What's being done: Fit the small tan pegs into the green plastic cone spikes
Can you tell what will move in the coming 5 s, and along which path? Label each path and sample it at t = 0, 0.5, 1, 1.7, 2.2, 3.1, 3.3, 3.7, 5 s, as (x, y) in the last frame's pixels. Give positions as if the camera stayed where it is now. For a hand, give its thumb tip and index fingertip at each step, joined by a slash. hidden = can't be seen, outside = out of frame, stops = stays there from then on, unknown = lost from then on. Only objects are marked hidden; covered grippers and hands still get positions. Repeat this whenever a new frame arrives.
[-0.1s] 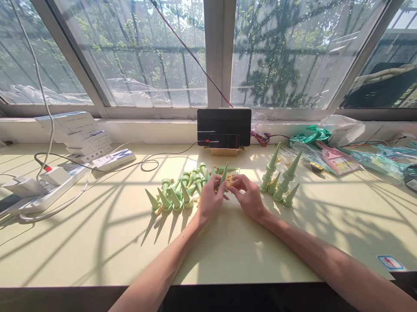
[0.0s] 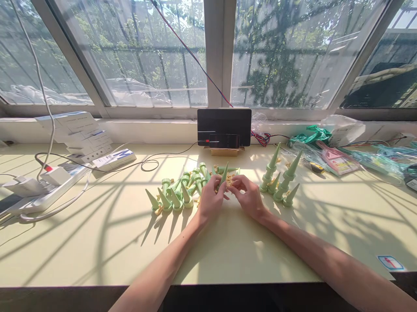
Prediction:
left hand: (229, 182)/(226, 184) (230, 182)/(228, 183) (229, 182)/(228, 183) (225, 180)/(225, 179) (223, 179)/(224, 180) (223, 181)/(225, 182) (225, 181)/(226, 182) (228, 183)/(228, 181) (233, 186)/(231, 177)
right hand: (229, 186)/(232, 182) (228, 186)/(231, 186) (228, 186)/(229, 186) (228, 186)/(224, 187) (228, 187)/(230, 199) (228, 188)/(233, 198) (228, 187)/(234, 197) (230, 185)/(233, 198) (231, 186)/(237, 197)

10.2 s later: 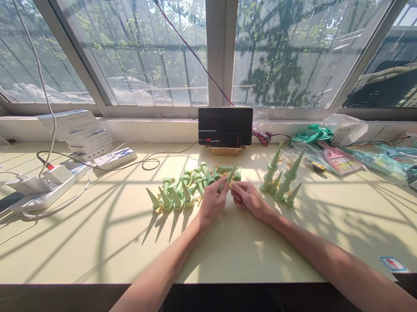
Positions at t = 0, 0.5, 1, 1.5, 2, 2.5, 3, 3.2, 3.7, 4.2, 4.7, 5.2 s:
left hand: (229, 183)/(232, 182) (229, 183)/(231, 191) (229, 184)/(232, 188) (229, 184)/(232, 187) (229, 183)/(230, 179) (234, 190)/(232, 175) (233, 189)/(234, 181) (233, 190)/(234, 185) (234, 193)/(234, 188) stops

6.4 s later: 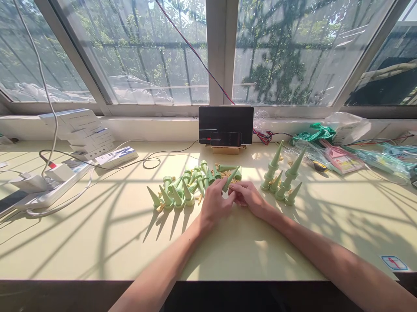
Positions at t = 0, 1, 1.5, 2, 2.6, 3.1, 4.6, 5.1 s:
green plastic cone spike: (229, 180) (230, 181) (230, 181) (230, 180) (231, 177) (232, 184) (232, 201) (232, 201)
left hand: (231, 192)/(233, 189) (232, 192)/(233, 188) (232, 191)/(233, 188) (233, 190)/(235, 188) (236, 185)/(235, 179) (238, 191)/(234, 181) (226, 185)/(229, 187) (227, 186)/(229, 187)
right hand: (230, 184)/(233, 197) (230, 185)/(238, 200) (230, 184)/(236, 200) (230, 184)/(238, 198) (229, 186)/(229, 195) (234, 179)/(234, 184) (236, 183)/(231, 182) (235, 186)/(230, 188)

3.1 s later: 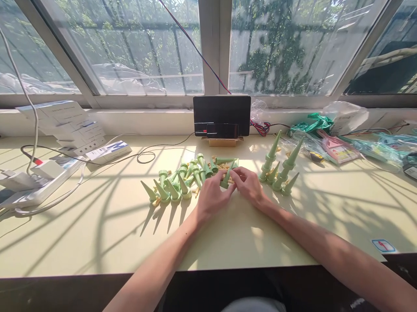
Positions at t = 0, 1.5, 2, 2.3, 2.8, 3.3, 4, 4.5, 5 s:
green plastic cone spike: (227, 176) (228, 194) stops
left hand: (235, 183)/(231, 174) (222, 178)/(226, 179) (223, 178)/(226, 180) (223, 179)/(226, 180) (228, 182)/(231, 179) (230, 179)/(232, 178) (227, 176)/(230, 179) (226, 176)/(228, 181) (231, 184)/(230, 192)

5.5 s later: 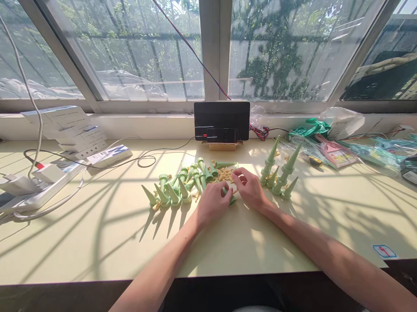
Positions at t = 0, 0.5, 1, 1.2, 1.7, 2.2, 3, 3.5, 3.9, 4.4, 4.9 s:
green plastic cone spike: (231, 198) (227, 191) stops
left hand: (232, 189)/(229, 199) (226, 182)/(227, 185) (224, 180)/(224, 183) (223, 180)/(223, 182) (223, 179)/(223, 182) (223, 179)/(223, 182) (223, 179)/(224, 181) stops
right hand: (232, 175)/(232, 178) (232, 175)/(232, 179) (232, 176)/(231, 179) (232, 176)/(232, 180) (232, 176)/(232, 180) (232, 176)/(232, 180) (230, 177)/(230, 180) (229, 178)/(229, 182) (229, 177)/(230, 185) (228, 177)/(233, 189) (227, 180)/(228, 185)

